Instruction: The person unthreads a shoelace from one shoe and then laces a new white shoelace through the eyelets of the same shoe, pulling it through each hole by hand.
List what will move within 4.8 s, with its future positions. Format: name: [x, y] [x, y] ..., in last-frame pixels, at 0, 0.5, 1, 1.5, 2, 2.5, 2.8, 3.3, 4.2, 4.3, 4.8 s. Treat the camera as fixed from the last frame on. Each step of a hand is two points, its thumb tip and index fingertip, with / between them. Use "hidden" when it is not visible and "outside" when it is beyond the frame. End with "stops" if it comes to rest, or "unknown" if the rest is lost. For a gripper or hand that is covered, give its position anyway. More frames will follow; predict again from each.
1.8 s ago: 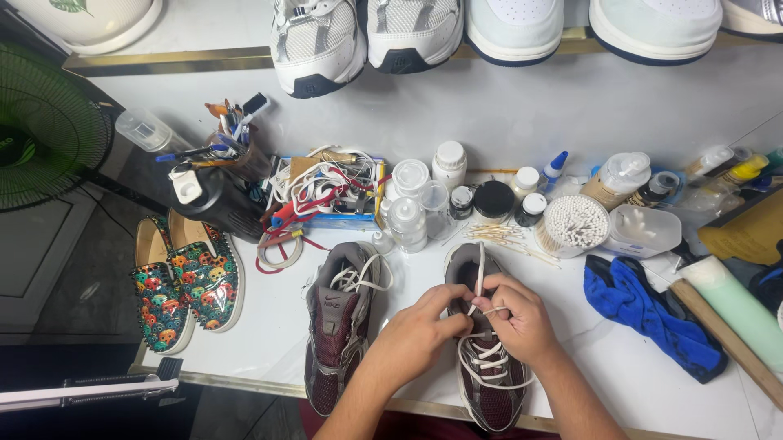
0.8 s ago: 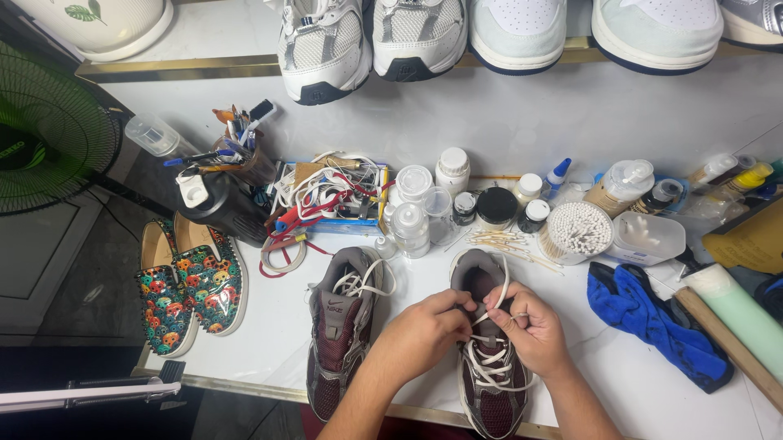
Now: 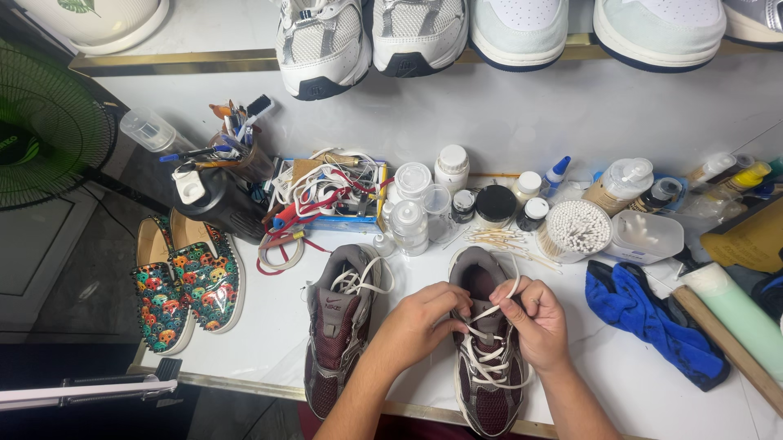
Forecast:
maroon and grey Nike sneaker: [488, 345] [488, 345] [490, 342] [493, 339] [487, 350] [489, 351] [487, 349] [496, 359] stops
white shoelace: [488, 342] [488, 342] [492, 345] [496, 345] [489, 364] [490, 366] [490, 364] [480, 353] [495, 370] [496, 369] [484, 384]
left hand: [466, 332]/[460, 314] [467, 330]/[466, 311] [469, 331]/[472, 313] [480, 334]/[479, 309] [497, 320]/[485, 320] [496, 318]/[491, 317] [493, 309]/[492, 304] [425, 302]/[434, 306] [510, 414]/[513, 399] [502, 404]/[508, 392] [395, 341]/[408, 338]
right hand: [504, 302]/[529, 312] [510, 300]/[535, 311] [520, 299]/[545, 309] [512, 295]/[539, 310] [507, 314]/[524, 322] [517, 317]/[523, 319] [517, 311]/[520, 313] [544, 323]/[530, 327] [510, 420]/[519, 408] [504, 423]/[513, 408] outside/[492, 426]

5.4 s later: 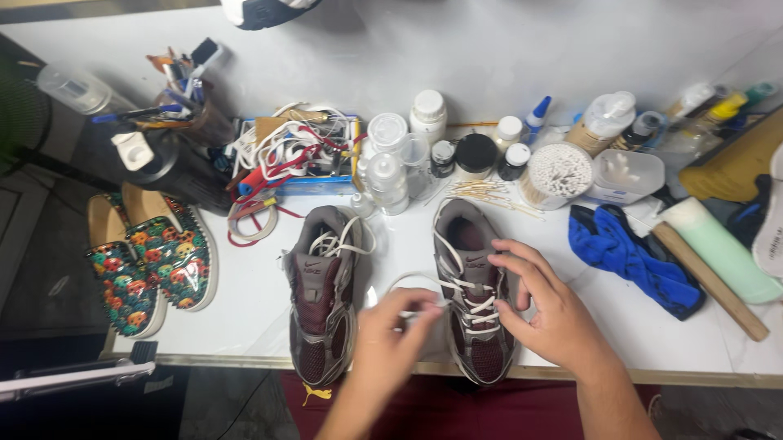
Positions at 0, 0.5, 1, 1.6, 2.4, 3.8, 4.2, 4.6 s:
white shoelace: [464, 302] [471, 308] [476, 313] [481, 315] [497, 308] [484, 317] stops
left hand: [433, 311]/[430, 298] [464, 309]/[448, 304] [465, 304]/[452, 300] [476, 311]/[488, 248] [487, 265]/[491, 254] [463, 307]/[490, 254] stops
right hand: [500, 309]/[494, 262] [498, 305]/[478, 253] [489, 305]/[470, 255] [492, 307]/[496, 282] [713, 266]/[710, 271] [505, 304]/[501, 294] [519, 296]/[519, 281] [512, 321]/[511, 304]

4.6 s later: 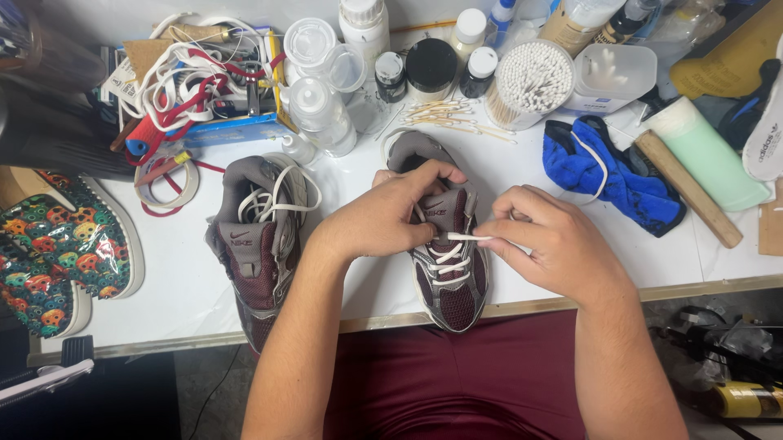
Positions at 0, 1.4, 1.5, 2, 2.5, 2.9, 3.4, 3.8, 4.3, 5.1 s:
maroon and grey Nike sneaker: [443, 233] [443, 234] [442, 232] [446, 228] [449, 226] [449, 227] [456, 225] stops
white shoelace: [453, 248] [453, 248] [451, 249] [453, 244] [456, 246] [458, 243] [463, 236] [472, 229] [466, 234] [466, 229]
left hand: [430, 236]/[457, 179] [418, 241]/[427, 202] [421, 242]/[435, 211] [430, 231]/[434, 194] [444, 213]/[454, 184] [447, 207]/[447, 186] [449, 204]/[455, 182] [463, 204]/[466, 182] [466, 211]/[470, 199] [471, 214]/[470, 195]
right hand: [483, 247]/[481, 230] [475, 253]/[466, 233] [472, 254]/[466, 238] [470, 225]/[480, 219] [482, 222]/[497, 215] [487, 220]/[501, 208] [580, 154]/[592, 143] [579, 189]/[575, 175] [499, 218]/[499, 205] [490, 211]/[497, 200]

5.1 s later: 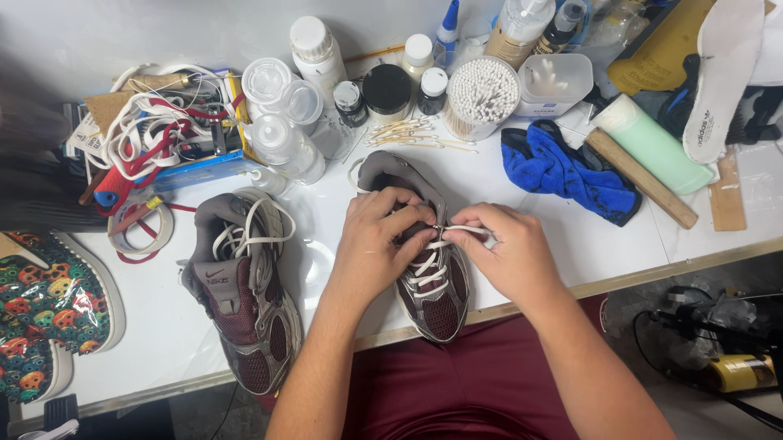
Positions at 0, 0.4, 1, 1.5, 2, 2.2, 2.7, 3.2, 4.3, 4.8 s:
white shoelace: [432, 254] [432, 258] [415, 242] [408, 246] [422, 264] [421, 271] [423, 263] [423, 264] [426, 249] [427, 242]
left hand: [433, 239]/[430, 222] [434, 235]/[430, 220] [330, 189]/[327, 192] [199, 203]/[138, 184] [413, 237]/[416, 224] [420, 232]/[417, 217] [420, 219]/[414, 207] [419, 213]/[413, 206] [427, 228]/[429, 202] [431, 221]/[427, 202]
right hand: [452, 234]/[458, 223] [448, 235]/[453, 230] [451, 215]/[436, 214] [443, 216]/[425, 204] [438, 241]/[436, 238] [439, 238]/[440, 238] [442, 237]/[447, 230] [438, 234]/[443, 229] [439, 218]/[438, 229] [447, 218]/[445, 230]

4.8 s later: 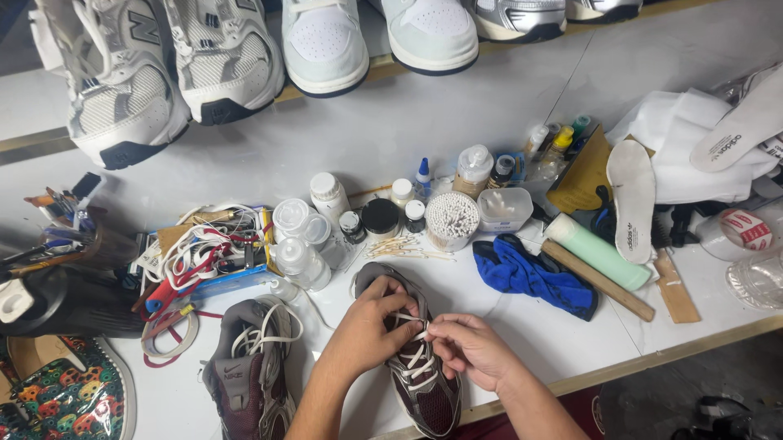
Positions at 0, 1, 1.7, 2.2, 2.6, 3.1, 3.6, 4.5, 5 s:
white shoelace: [417, 348] [413, 356] [402, 352] [412, 355] [409, 342] [406, 329] [403, 334] [416, 333] [396, 348]
left hand: [417, 328]/[414, 312] [408, 313]/[404, 310] [406, 310]/[396, 302] [414, 316]/[401, 320] [406, 317]/[398, 315] [406, 304]/[400, 299] [393, 309]/[385, 310] outside/[154, 434] outside
right hand: [435, 327]/[434, 339] [428, 328]/[427, 343] [409, 369]/[426, 340] [403, 378]/[430, 335] [409, 373]/[434, 333] [394, 343]/[406, 314] [408, 337]/[415, 331] [588, 253]/[581, 255] [556, 258]/[545, 255]

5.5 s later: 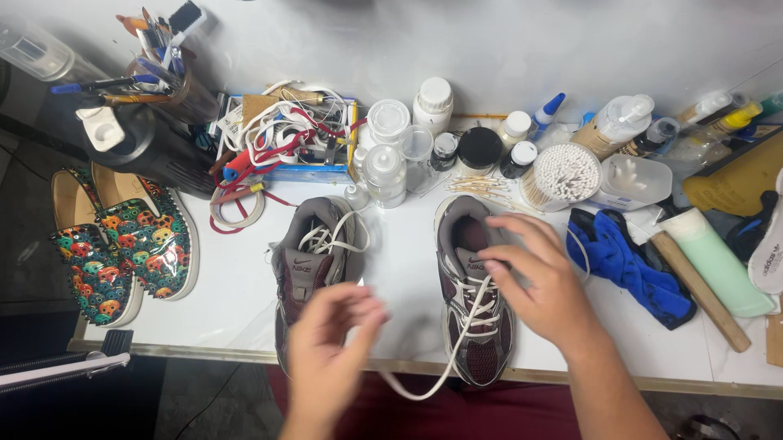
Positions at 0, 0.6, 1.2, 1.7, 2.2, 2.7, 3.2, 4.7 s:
white shoelace: [471, 308] [468, 309] [471, 306] [473, 302] [480, 293] [469, 298] [485, 277] [491, 287]
left hand: [376, 316]/[365, 293] [443, 275]/[424, 262] [443, 272]/[417, 260] [455, 270]/[452, 253] [463, 267]/[460, 256] [457, 231]/[461, 235] [479, 259]/[471, 247] [478, 277]/[479, 260]
right hand: [492, 264]/[487, 252] [468, 276]/[465, 263] [469, 275]/[466, 263] [469, 271]/[467, 255] [506, 239]/[503, 236] [468, 267]/[474, 239] [530, 215]/[524, 210] [480, 244]/[486, 241]

